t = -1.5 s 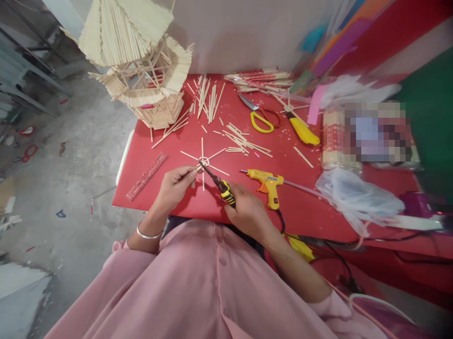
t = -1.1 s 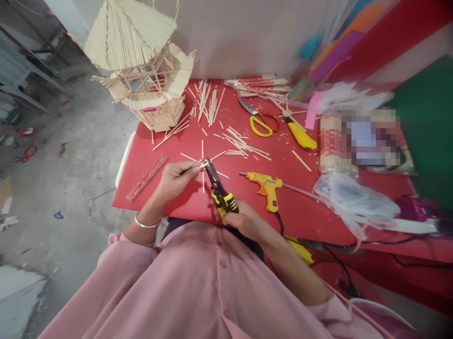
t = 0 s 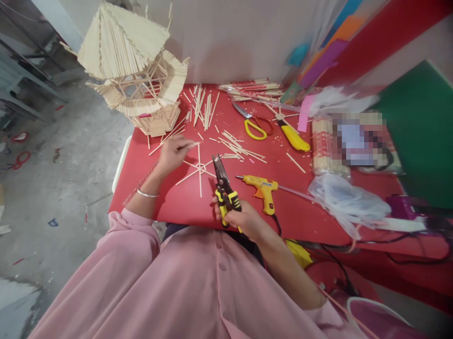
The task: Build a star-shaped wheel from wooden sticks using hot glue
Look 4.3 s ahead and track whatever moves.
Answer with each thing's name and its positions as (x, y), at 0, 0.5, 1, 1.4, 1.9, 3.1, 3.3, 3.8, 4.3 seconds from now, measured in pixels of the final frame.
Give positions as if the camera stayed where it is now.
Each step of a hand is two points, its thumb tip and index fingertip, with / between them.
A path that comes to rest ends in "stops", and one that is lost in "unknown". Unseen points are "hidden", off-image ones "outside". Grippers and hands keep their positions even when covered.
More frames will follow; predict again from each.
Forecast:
yellow and black cutting pliers: (225, 191) (224, 190) (255, 186) (281, 150) (288, 156) stops
yellow hot glue gun: (263, 188) (263, 188) (263, 188) (263, 188) (263, 184) (241, 167) (237, 159) (231, 163) (231, 160)
six-spoke wooden stick star wheel: (200, 169) (200, 169) (200, 169) (200, 169) (200, 169) (207, 176) stops
short wooden stick piece: hidden (212, 160) (193, 148) hidden hidden (198, 175) (200, 175) (202, 173) (203, 172)
left hand: (197, 145)/(197, 149) (212, 166)/(214, 158) (196, 153)/(193, 152) (194, 170)/(187, 174) (194, 169)/(190, 174) (198, 173)/(196, 175) (202, 177)/(199, 175) (202, 173)/(199, 177) (205, 170)/(201, 174)
right hand: (225, 217)/(215, 204) (227, 214)/(220, 207) (249, 198)/(247, 192) (280, 158)/(293, 152) (258, 197)/(270, 196) (234, 181)/(252, 177) (236, 174)/(248, 167) (227, 176)/(237, 170) (233, 175)/(238, 170)

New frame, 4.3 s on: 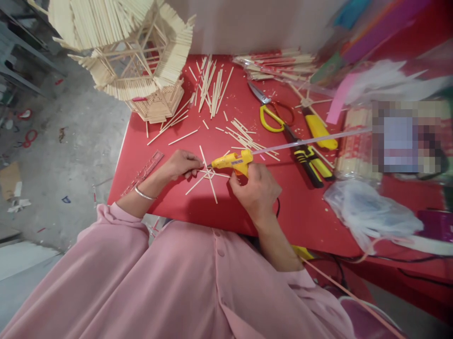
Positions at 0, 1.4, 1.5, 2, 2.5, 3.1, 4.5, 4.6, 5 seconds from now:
yellow hot glue gun: (236, 162) (232, 164) (231, 164) (230, 165) (229, 167) stops
left hand: (207, 165)/(202, 169) (198, 169)/(199, 173) stops

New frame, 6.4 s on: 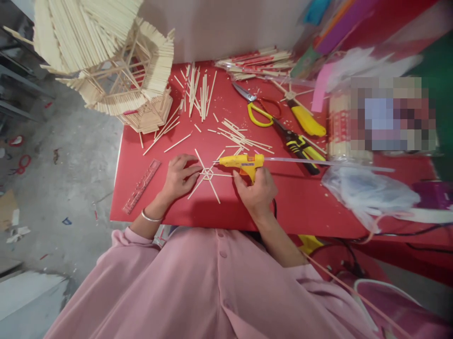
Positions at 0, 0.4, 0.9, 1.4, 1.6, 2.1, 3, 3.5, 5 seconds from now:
yellow hot glue gun: (246, 163) (239, 165) (230, 166) (230, 166) (230, 165) (229, 164) (229, 164) (230, 164) (269, 166)
right hand: (235, 172)/(247, 170) (231, 174)/(242, 174) (227, 175)/(236, 169) (228, 174)/(237, 166) (228, 174)/(238, 165) (229, 174)/(237, 164) (229, 173)/(237, 162) (230, 172)/(239, 162) (268, 182)/(277, 173)

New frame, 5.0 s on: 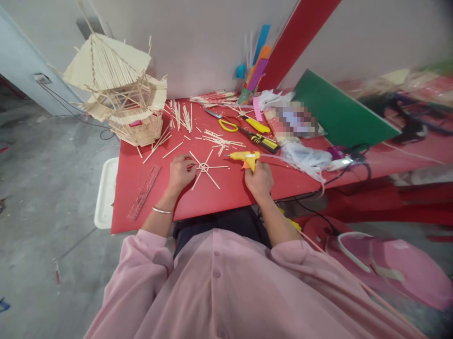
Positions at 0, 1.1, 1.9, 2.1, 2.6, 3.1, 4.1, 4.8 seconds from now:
yellow hot glue gun: (247, 158) (244, 147) stops
left hand: (192, 165)/(196, 165) (184, 163)/(186, 163) (190, 168)/(192, 169) (187, 167)/(190, 169) (185, 167)/(188, 168) (183, 164)/(188, 164) stops
right hand: (251, 169)/(254, 163) (238, 144)/(235, 144) (229, 150)/(229, 150) (227, 147)/(226, 148) (212, 141)/(210, 141) (223, 131)/(221, 130) (223, 141)/(221, 140) (224, 145)/(223, 147)

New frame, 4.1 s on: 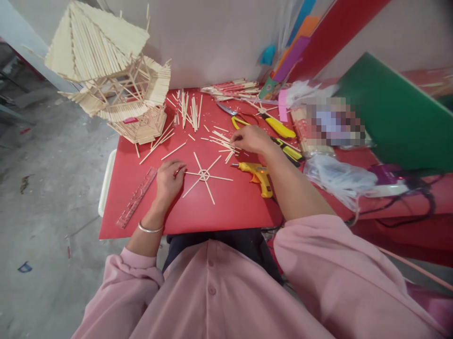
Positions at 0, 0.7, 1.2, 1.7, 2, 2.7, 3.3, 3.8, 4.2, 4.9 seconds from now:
yellow and black cutting pliers: (286, 148) (286, 148) (286, 148) (286, 148) (286, 148) (286, 148) (286, 148) (286, 148) (286, 148) (274, 145)
long thin wooden stick: hidden hidden hidden hidden hidden (242, 148) (209, 179) (194, 195) (195, 195) (193, 204)
left hand: (182, 167)/(186, 168) (182, 167)/(186, 167) (183, 167)/(186, 168) (182, 168)/(186, 167) (182, 168)/(186, 168) (182, 167)/(185, 167) (200, 178)/(198, 169) (202, 196)/(199, 195) (206, 195)/(201, 196) (206, 189)/(200, 194)

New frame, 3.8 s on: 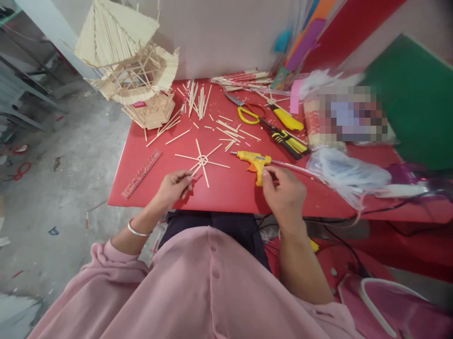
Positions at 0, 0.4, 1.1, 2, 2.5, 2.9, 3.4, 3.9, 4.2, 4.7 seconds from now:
yellow and black cutting pliers: (283, 137) (283, 137) (278, 136) (230, 171) (209, 171) (224, 170) stops
long thin wooden stick: (190, 176) (192, 176) (188, 184) (186, 193) (177, 185) stops
left hand: (197, 177)/(195, 177) (201, 177)/(197, 179) (201, 170)/(196, 176) (199, 175)/(197, 180) (186, 172)/(187, 173) (188, 167)/(191, 168) stops
right hand: (265, 171)/(261, 169) (262, 172)/(265, 171) (278, 150)/(285, 139) (228, 191)/(222, 189) (208, 192)/(202, 184) (218, 192)/(212, 184) (219, 193)/(212, 186) stops

